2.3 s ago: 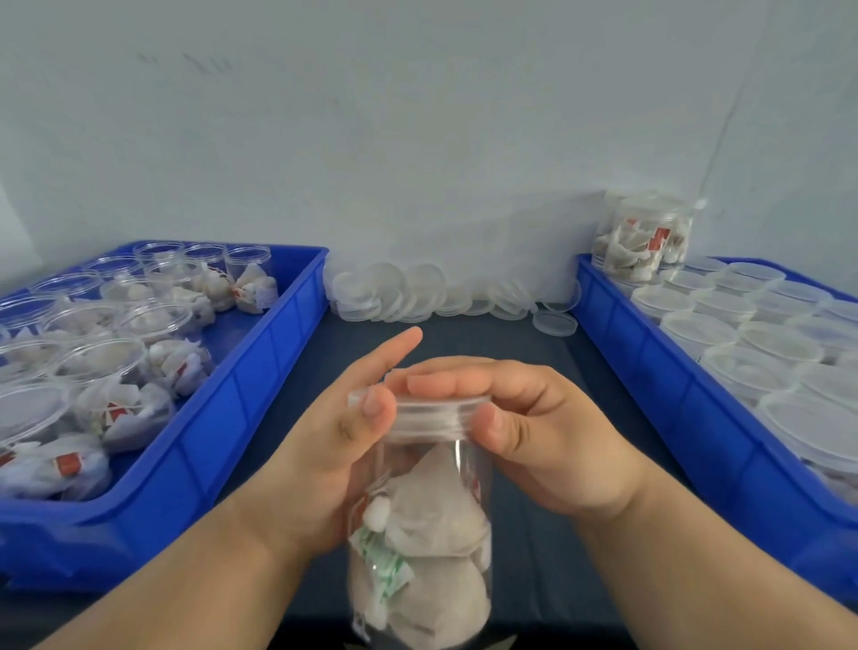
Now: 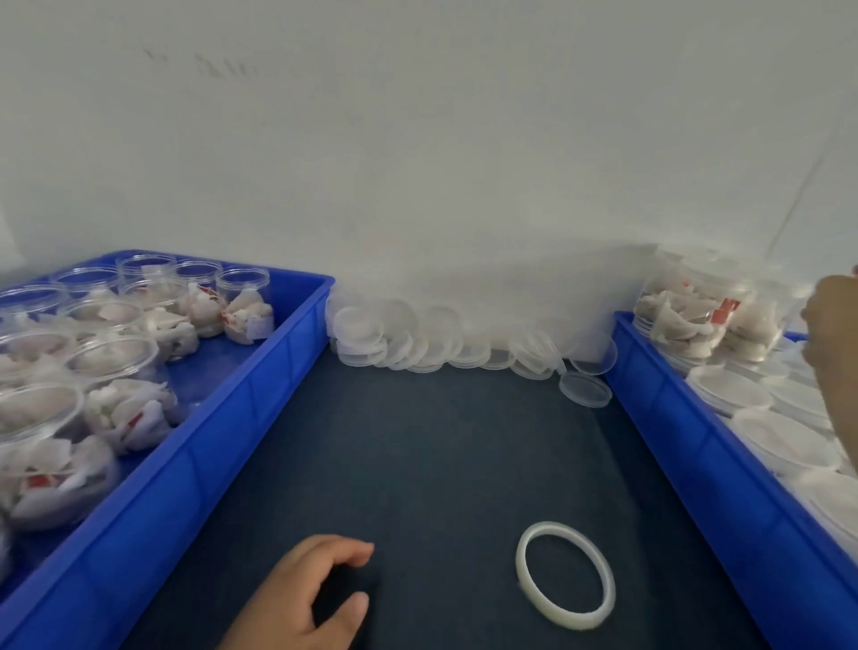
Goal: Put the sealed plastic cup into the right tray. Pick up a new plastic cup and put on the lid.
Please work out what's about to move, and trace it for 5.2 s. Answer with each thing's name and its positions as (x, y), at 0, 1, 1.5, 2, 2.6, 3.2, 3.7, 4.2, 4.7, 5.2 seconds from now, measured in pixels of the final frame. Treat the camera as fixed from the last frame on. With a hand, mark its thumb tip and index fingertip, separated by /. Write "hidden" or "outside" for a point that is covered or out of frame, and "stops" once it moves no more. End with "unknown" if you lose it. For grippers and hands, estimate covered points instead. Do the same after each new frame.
clear plastic cup with white label: (200, 298) hidden hidden hidden (437, 528) (438, 517) (438, 518) (438, 518) (436, 517) (432, 523)
translucent round plastic lid: (585, 390) (585, 390) (585, 390) (585, 390) (585, 390) (577, 386) (576, 425) (579, 494) (555, 449) (443, 471)

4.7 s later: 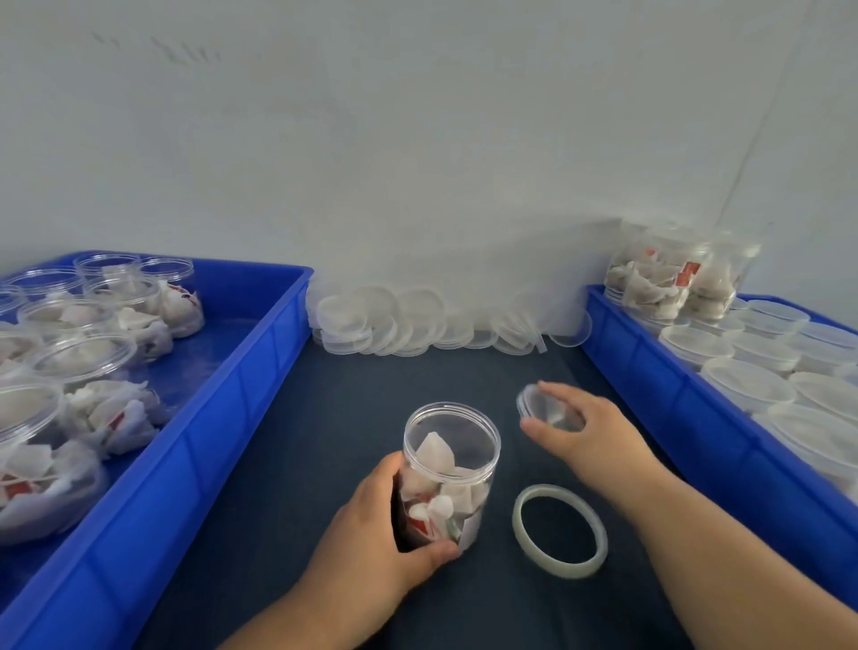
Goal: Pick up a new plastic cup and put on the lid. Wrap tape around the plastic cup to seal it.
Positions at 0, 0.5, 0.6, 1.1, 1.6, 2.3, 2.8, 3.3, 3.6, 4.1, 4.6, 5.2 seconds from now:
clear plastic cup with white label: (446, 480) (441, 487) (442, 489) (441, 490) (442, 492) (444, 489) (441, 504) (446, 507) (471, 542) stops
translucent round plastic lid: (550, 409) (452, 432) (453, 438) (451, 440) (450, 443) (446, 440) (443, 469) (446, 458) (460, 469) stops
roll of clear tape: (559, 531) (559, 531) (559, 531) (559, 531) (559, 531) (559, 531) (554, 525) (550, 520) (585, 480) (537, 491) (548, 521) (557, 564)
left hand: (459, 554)/(432, 457) (456, 546)/(435, 462) (453, 546)/(436, 465) (451, 545)/(440, 467) (451, 544)/(438, 469) (450, 542)/(434, 464) (477, 572)/(433, 448) (481, 594)/(423, 448) (455, 476)/(368, 379) (549, 585)/(541, 509) (504, 587)/(501, 603) (458, 545)/(405, 422)
right hand: (514, 419)/(527, 377) (430, 475)/(408, 420) (440, 486)/(405, 441) (425, 494)/(408, 417) (433, 477)/(415, 397) (414, 490)/(426, 381) (404, 519)/(401, 425) (533, 554)/(536, 511) (596, 526)/(600, 546) (575, 612)/(577, 621) (546, 624)/(557, 606) (563, 580)/(560, 585)

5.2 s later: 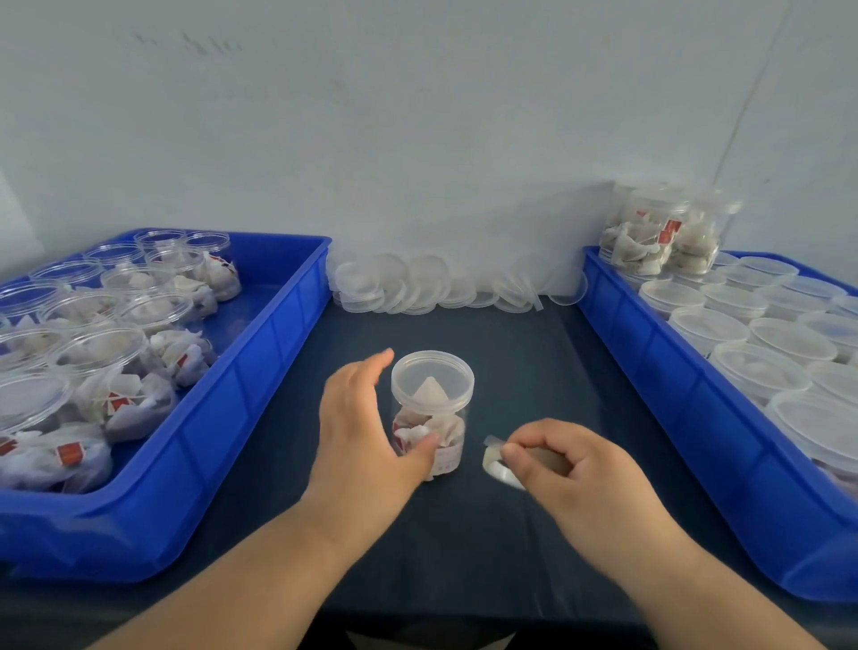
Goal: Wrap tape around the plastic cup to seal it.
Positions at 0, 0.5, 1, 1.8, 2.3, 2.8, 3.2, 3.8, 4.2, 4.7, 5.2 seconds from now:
clear plastic cup with white label: (430, 418) (446, 430) (449, 461) (442, 494) (453, 487) (446, 483) (437, 485) (447, 489) (456, 476) (440, 475) (456, 489)
translucent round plastic lid: (433, 379) (441, 354) (452, 376) (442, 399) (446, 387) (455, 390) (445, 404) (455, 396) (465, 386) (439, 387) (457, 388)
roll of clear tape: (523, 465) (557, 397) (580, 425) (573, 443) (567, 401) (552, 431) (538, 429) (562, 410) (553, 418) (545, 404) (567, 398)
left hand: (436, 437)/(395, 346) (461, 425)/(424, 338) (536, 477)/(437, 354) (466, 409)/(425, 372) (449, 398)/(431, 383) (447, 404)/(467, 380) (465, 403)/(456, 408) (463, 402)/(457, 376) (454, 392)/(466, 370) (459, 391)/(457, 381) (452, 396)/(463, 372)
right hand: (502, 449)/(498, 450) (532, 401)/(515, 404) (523, 413)/(513, 418) (571, 387)/(559, 337) (518, 383)/(524, 345) (505, 391)/(501, 390) (497, 407)/(491, 364) (512, 403)/(503, 348) (534, 400)/(501, 368) (548, 389)/(526, 342) (524, 385)/(500, 339)

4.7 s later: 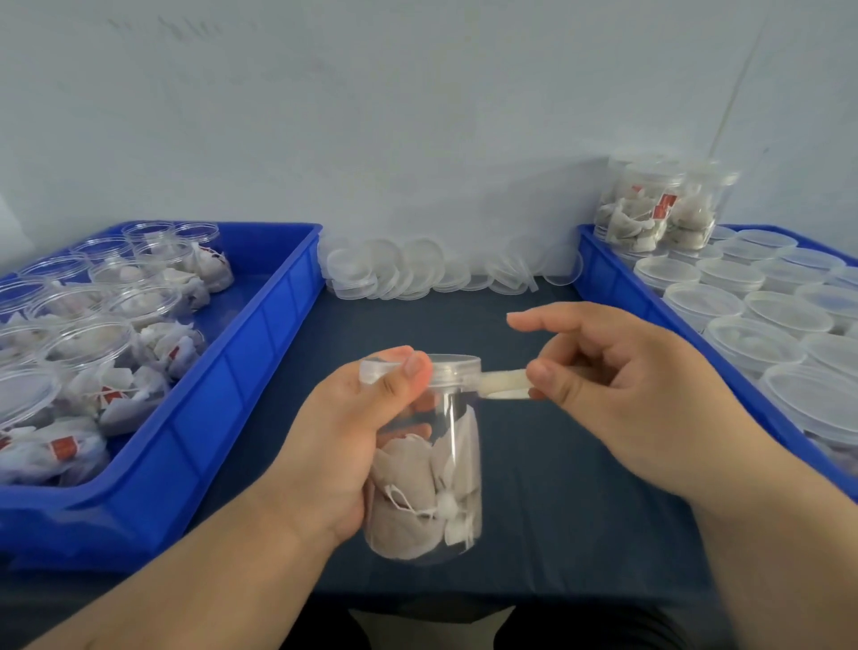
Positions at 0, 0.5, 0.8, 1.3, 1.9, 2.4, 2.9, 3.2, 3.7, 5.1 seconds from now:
clear plastic cup with white label: (424, 458) (440, 471) (457, 443) (428, 468) (437, 473) (417, 462) (441, 470) (437, 459) (419, 464) (422, 472)
translucent round plastic lid: (421, 370) (439, 371) (451, 360) (422, 374) (437, 381) (416, 377) (441, 376) (442, 378) (430, 377) (426, 389)
roll of clear tape: (523, 383) (547, 377) (558, 383) (535, 375) (543, 388) (515, 385) (551, 391) (544, 403) (525, 407) (535, 403)
left hand: (439, 373)/(441, 364) (426, 378)/(448, 355) (447, 384)/(446, 339) (433, 373)/(427, 349) (448, 402)/(444, 352) (448, 400)/(374, 310) (452, 415)/(418, 321) (457, 437)/(440, 344) (455, 413)/(421, 348) (440, 405)/(449, 400)
right hand: (530, 369)/(508, 321) (505, 366)/(484, 320) (512, 363)/(496, 347) (528, 376)/(505, 336) (500, 385)/(480, 334) (512, 388)/(479, 336) (511, 387)/(492, 321) (503, 390)/(490, 330) (518, 395)/(494, 335) (542, 383)/(521, 333)

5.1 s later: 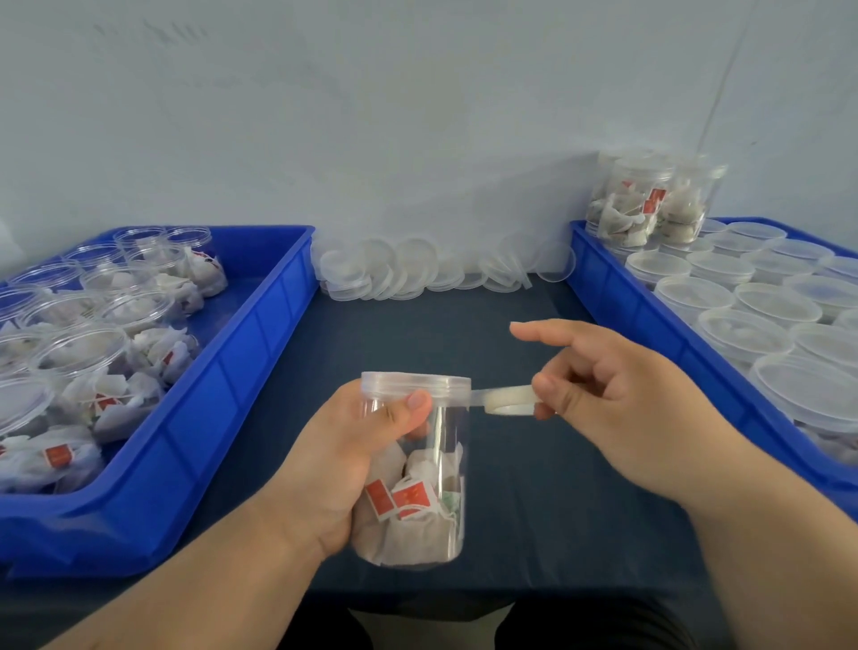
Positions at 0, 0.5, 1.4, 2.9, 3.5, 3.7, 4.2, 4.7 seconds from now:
clear plastic cup with white label: (413, 470) (437, 486) (442, 483) (442, 481) (413, 478) (420, 484) (411, 476) (413, 476)
translucent round plastic lid: (416, 387) (436, 388) (436, 391) (437, 386) (412, 400) (419, 406) (407, 398) (412, 404)
roll of clear tape: (526, 399) (538, 394) (545, 389) (540, 391) (514, 415) (518, 416) (515, 410) (516, 418)
left hand: (429, 403)/(439, 398) (439, 420)/(464, 397) (455, 423)/(434, 376) (448, 419)/(427, 359) (455, 432)/(387, 326) (463, 437)/(404, 339) (449, 429)/(404, 354) (457, 443)/(410, 360)
right hand: (532, 379)/(510, 330) (492, 382)/(475, 339) (498, 385)/(488, 324) (499, 380)/(479, 335) (497, 405)/(481, 360) (492, 413)/(477, 383) (502, 410)/(469, 420) (488, 413)/(455, 418)

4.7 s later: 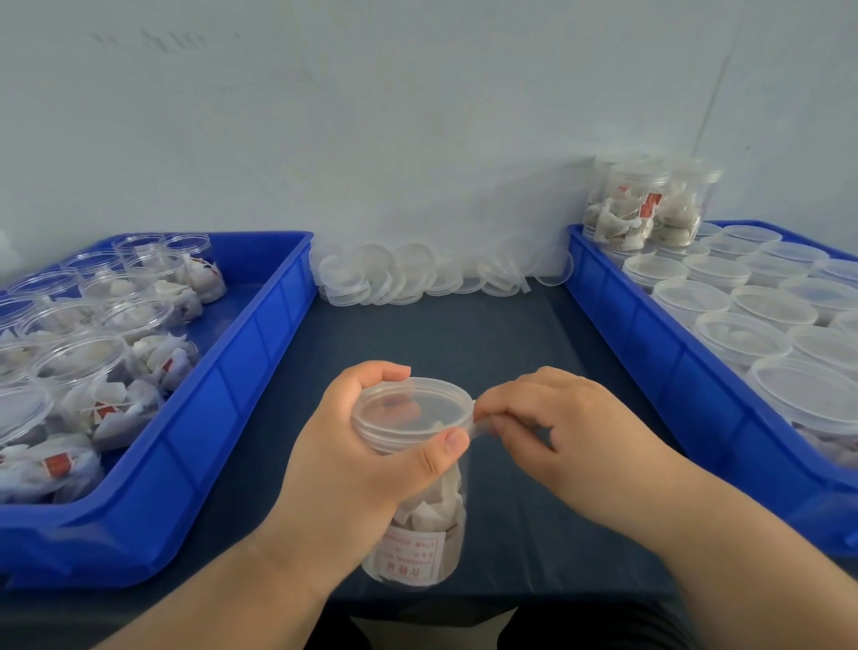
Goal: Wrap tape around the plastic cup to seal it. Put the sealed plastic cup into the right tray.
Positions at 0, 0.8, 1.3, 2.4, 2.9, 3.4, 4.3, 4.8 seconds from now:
clear plastic cup with white label: (414, 482) (410, 456) (406, 453) (418, 495) (422, 509) (439, 430) (666, 223) (651, 217)
translucent round plastic lid: (413, 410) (395, 370) (380, 363) (387, 386) (400, 398) (434, 353) (682, 180) (656, 140)
roll of clear tape: (516, 423) (515, 377) (508, 431) stops
left hand: (459, 450)/(411, 367) (438, 427)/(407, 356) (403, 374)/(396, 344) (399, 414)/(425, 350) (393, 399)/(431, 341) (389, 431)/(368, 313) unknown
right hand: (489, 419)/(455, 424) (511, 359)/(494, 353) (462, 348)/(449, 299) (471, 388)/(463, 357) (451, 376)/(423, 365) (435, 445)/(442, 332) (645, 204)/(726, 188) (482, 293)/(497, 231)

